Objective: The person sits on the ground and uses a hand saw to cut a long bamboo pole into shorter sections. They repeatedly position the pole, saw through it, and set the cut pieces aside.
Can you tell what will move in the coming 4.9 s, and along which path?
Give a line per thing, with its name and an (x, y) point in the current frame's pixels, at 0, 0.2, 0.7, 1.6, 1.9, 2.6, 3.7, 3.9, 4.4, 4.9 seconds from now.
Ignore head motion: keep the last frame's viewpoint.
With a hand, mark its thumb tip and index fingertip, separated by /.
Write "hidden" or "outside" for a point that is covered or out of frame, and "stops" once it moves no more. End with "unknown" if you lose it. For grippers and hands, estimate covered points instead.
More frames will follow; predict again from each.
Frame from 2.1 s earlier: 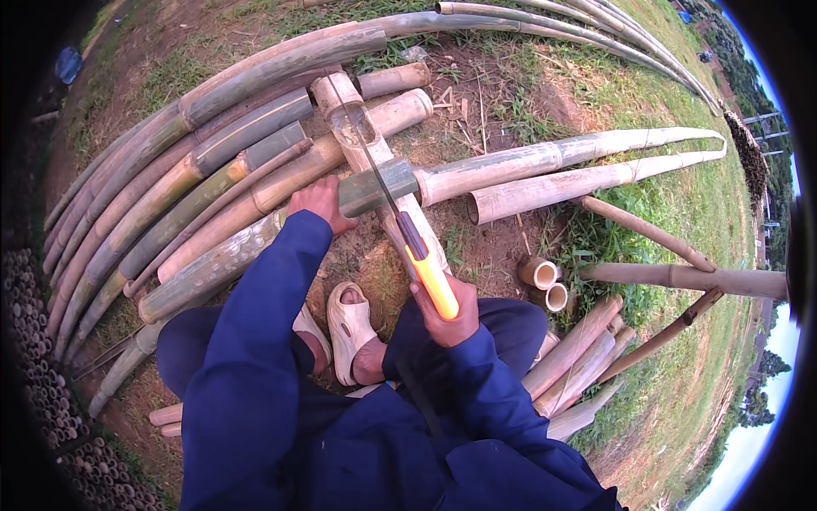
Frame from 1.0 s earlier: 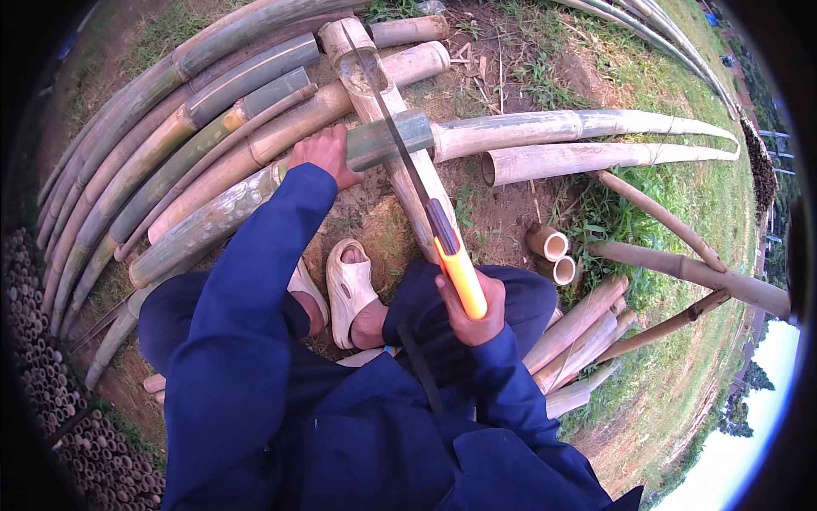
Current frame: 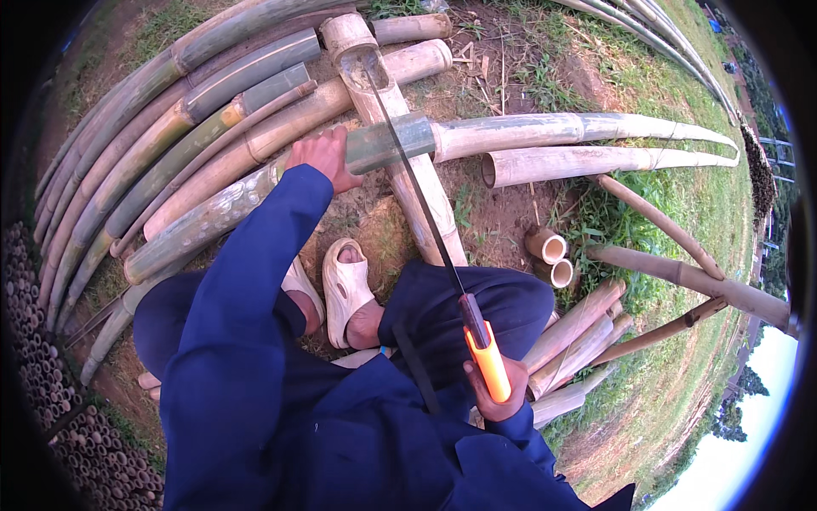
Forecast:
hand saw with orange handle: (467, 301) (428, 180) (442, 233) (457, 267) (431, 197) (426, 180) (427, 184) (470, 296) (467, 282) (427, 193)
green mottled bamboo pole: (253, 194) (255, 187) (257, 192) (252, 182) (258, 183) (250, 179) (248, 175) (245, 180) (236, 177) (246, 176)
left hand: (358, 172)/(336, 135) (364, 174)/(341, 138) (360, 171)/(339, 134) (354, 166)/(334, 129) (359, 165)/(340, 128) (355, 164)/(335, 127) (354, 160)/(333, 127) stops
right hand: (467, 355)/(469, 334) (435, 264)/(438, 256) (446, 297)/(448, 290) (457, 332)/(460, 319) (439, 275)/(443, 270) (429, 254)/(433, 250) (430, 254)/(435, 248) (467, 347)/(469, 329) (464, 339)/(468, 319) (426, 254)/(430, 249)

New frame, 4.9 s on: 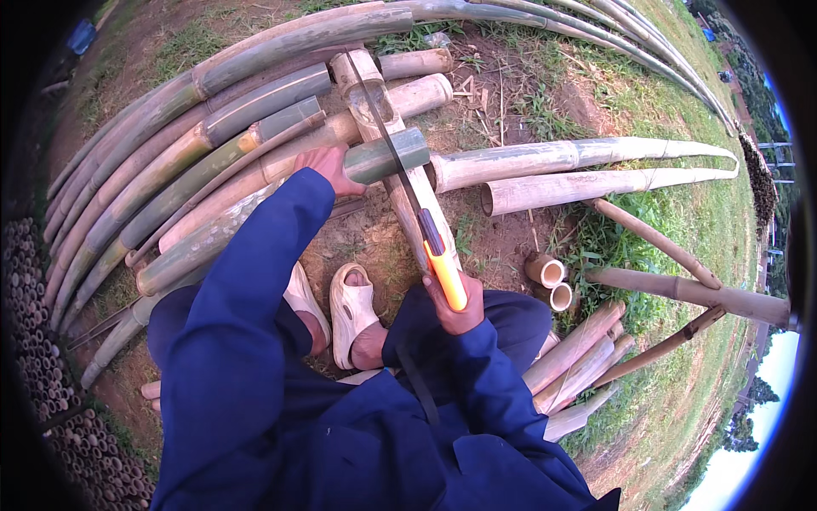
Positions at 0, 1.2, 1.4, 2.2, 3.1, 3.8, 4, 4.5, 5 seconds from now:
hand saw with orange handle: (426, 222) (449, 309) (421, 254) (438, 307) (417, 268) (436, 300) (406, 241) (409, 248) (411, 257)
green mottled bamboo pole: (259, 203) (259, 216) (261, 215) (252, 217) (248, 219) (250, 214) (248, 216) (245, 211) (247, 219)
left hand: (357, 190)/(341, 152) (351, 206)/(330, 168) (352, 205)/(332, 167) (339, 202)/(322, 167) stops
right hand: (425, 279)/(429, 274) (451, 361)/(454, 346) (437, 324)/(439, 311) (442, 367)/(444, 350) (424, 335)/(428, 319) (436, 356)/(439, 339) (415, 310)/(420, 304) (414, 316)/(419, 303) (416, 316)/(422, 304)

